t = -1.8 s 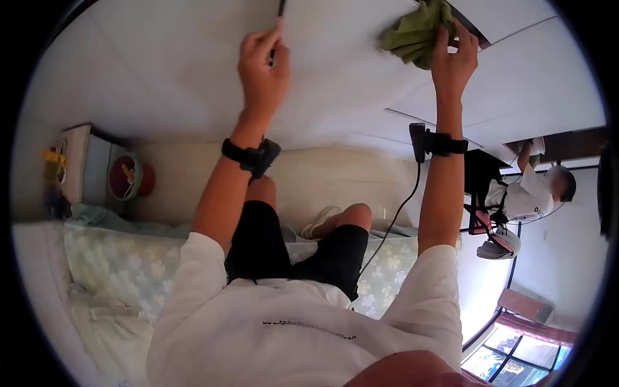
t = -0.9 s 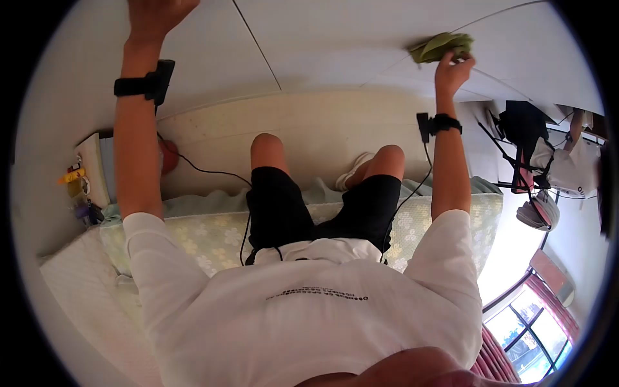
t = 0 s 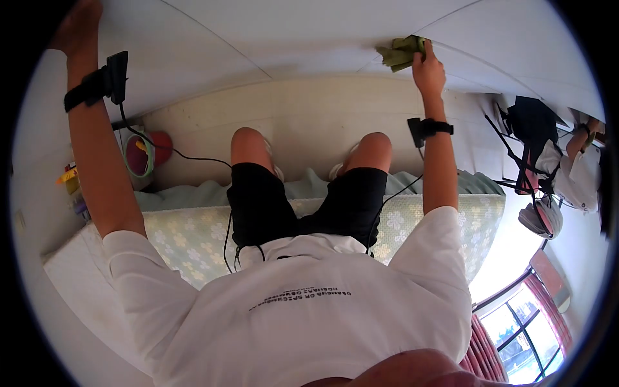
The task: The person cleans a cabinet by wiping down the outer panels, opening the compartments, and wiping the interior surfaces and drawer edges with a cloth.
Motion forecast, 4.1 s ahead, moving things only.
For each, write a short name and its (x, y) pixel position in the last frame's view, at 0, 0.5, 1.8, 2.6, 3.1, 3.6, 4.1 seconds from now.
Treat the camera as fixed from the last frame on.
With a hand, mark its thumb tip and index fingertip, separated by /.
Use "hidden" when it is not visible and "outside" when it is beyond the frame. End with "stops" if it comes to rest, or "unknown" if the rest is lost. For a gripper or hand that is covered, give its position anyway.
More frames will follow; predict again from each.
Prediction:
green cleaning cloth: (402, 52) (418, 55) (481, 130) (460, 141) (487, 147) (480, 168) (473, 182)
brown drawer with white front: (440, 68) (456, 74) (484, 168) (484, 164) (481, 154) (479, 163) (483, 168)
right hand: (420, 53)/(426, 43) (430, 53)/(434, 43) (468, 127)/(475, 120) (476, 141)/(474, 138) (485, 143)/(487, 143) (472, 161)/(476, 159) (448, 171)/(459, 165)

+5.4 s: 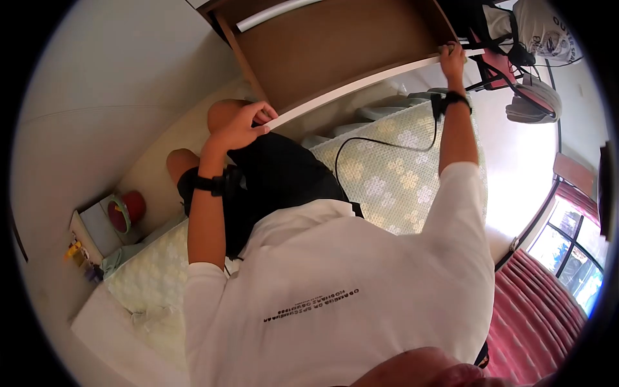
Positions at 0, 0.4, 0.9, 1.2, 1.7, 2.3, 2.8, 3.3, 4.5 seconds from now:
green cleaning cloth: (450, 49) (417, 63) (311, 104) (325, 103) (260, 131) (258, 75) (259, 77) (246, 68) (257, 74)
brown drawer with white front: (339, 48) (330, 51) (334, 50) (334, 50) (327, 41) (330, 46) (329, 58) (325, 42) (313, 25)
left hand: (269, 130)/(274, 117) (264, 127)/(268, 108) (304, 130)/(306, 94) (327, 105)/(312, 87) (254, 131)/(243, 119) (259, 78)/(247, 71) (258, 81)/(248, 71) (239, 71)/(239, 61) (250, 70)/(251, 66)
right hand: (440, 46)/(445, 42) (396, 57)/(406, 47) (303, 114)/(318, 94) (353, 61)/(357, 54) (348, 52)/(356, 53) (351, 50)/(358, 52) (345, 47)/(354, 49) (344, 42)/(355, 44) (341, 47)/(351, 50)

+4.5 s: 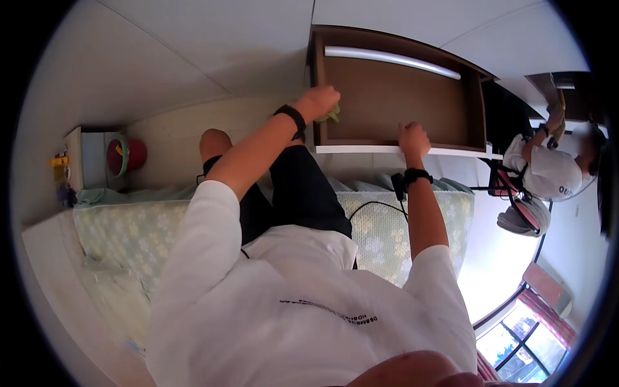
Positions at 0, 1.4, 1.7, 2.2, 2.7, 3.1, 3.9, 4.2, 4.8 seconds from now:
green cleaning cloth: (331, 112) (400, 158) (396, 145) (383, 106) (372, 60) (347, 56) hidden hidden hidden
brown drawer with white front: (399, 102) (398, 114) (399, 107) (395, 85) (399, 48) (428, 19) (428, 19) (428, 19) hidden
left hand: (327, 106)/(329, 103) (348, 152)/(351, 148) (348, 135)/(353, 133) (342, 111)/(345, 107) (326, 88)/(327, 83) (270, 42)/(275, 46) unknown
right hand: (404, 125)/(408, 130) (398, 162)/(410, 154) (393, 150)/(408, 141) (379, 105)/(387, 101) (363, 59)/(382, 55) (350, 50)/(355, 51) unknown

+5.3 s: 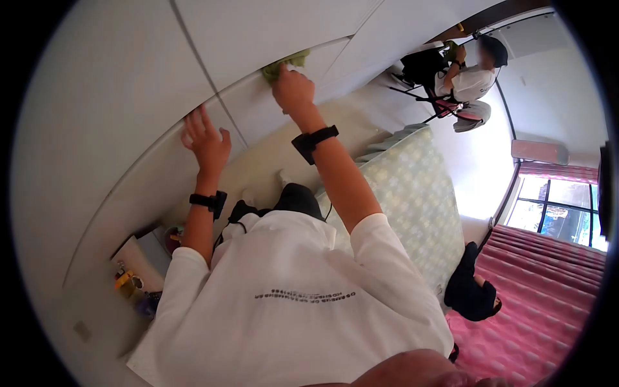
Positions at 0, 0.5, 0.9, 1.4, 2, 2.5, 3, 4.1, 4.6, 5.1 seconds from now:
green cleaning cloth: (283, 67) (235, 103) (230, 106) (234, 103) (216, 105) (231, 105) (243, 96) (195, 120) (142, 169) (190, 123)
left hand: (219, 129)/(199, 107) (210, 142)/(203, 110) (211, 141)/(200, 111) (209, 139)/(198, 111) (207, 137)/(194, 111) (206, 133)/(192, 113) (209, 137)/(193, 111) (186, 137)/(194, 135) (148, 183)/(139, 179) (172, 157)/(165, 145)
right hand: (282, 83)/(284, 75) (244, 94)/(247, 90) (240, 97)/(246, 92) (245, 91)/(251, 90) (220, 105)/(227, 102) (234, 102)/(239, 98) (248, 82)/(261, 80) (192, 123)/(194, 120) (153, 171)/(151, 157) (197, 131)/(205, 109)

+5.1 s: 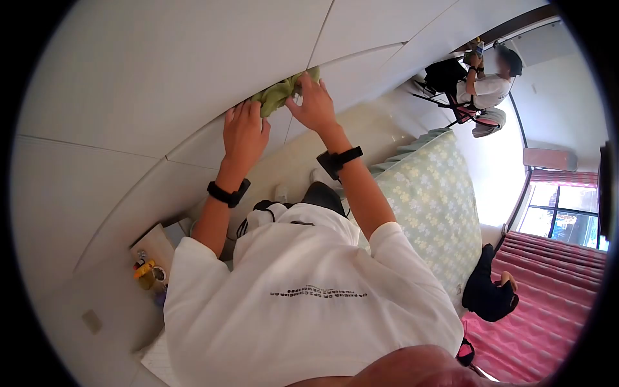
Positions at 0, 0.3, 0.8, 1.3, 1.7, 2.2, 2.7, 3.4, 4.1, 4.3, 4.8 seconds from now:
green cleaning cloth: (280, 93) (250, 107) (229, 125) (285, 87) (311, 84) (273, 87) (275, 98) (284, 86) (283, 89) (312, 77) (194, 141)
left hand: (260, 121)/(255, 107) (246, 133)/(242, 121) (218, 147)/(213, 138) (276, 111)/(273, 101) (300, 105)/(304, 89) (264, 117)/(258, 108) (225, 148)/(225, 129) unknown
right hand: (286, 101)/(297, 82) (256, 117)/(267, 100) (232, 134)/(234, 119) (289, 108)/(292, 88) (310, 101)/(314, 80) (272, 102)/(269, 85) (289, 90)/(285, 73) (301, 82)/(301, 66) (296, 84)/(297, 70) (314, 72)/(317, 60) (197, 149)/(195, 133)

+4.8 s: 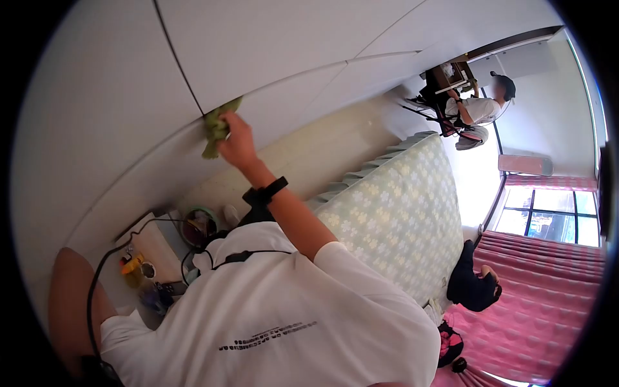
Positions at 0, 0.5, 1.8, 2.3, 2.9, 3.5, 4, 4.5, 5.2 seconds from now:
green cleaning cloth: (218, 127) (169, 151) (114, 196) (151, 165) (105, 206) (183, 144) (152, 174) (185, 155) (166, 181)
white cabinet door: (164, 179) (164, 179) (164, 179) (164, 179) (164, 179) (164, 179) (168, 183) (179, 188) (175, 191)
left hand: (159, 313)/(160, 301) (148, 241)/(150, 237) (122, 208)/(115, 198) (155, 175)/(148, 167) (104, 217)/(98, 218) (133, 195)/(123, 182) (109, 211)/(96, 201) (124, 235)/(113, 232) (124, 235)/(114, 234)
right hand: (220, 136)/(220, 118) (175, 168)/(168, 150) (192, 183)/(179, 160) (179, 182)/(165, 152) (119, 211)/(102, 199) (193, 148)/(188, 126) (170, 172)/(158, 150) (190, 157)/(183, 130) (175, 178)/(163, 153)

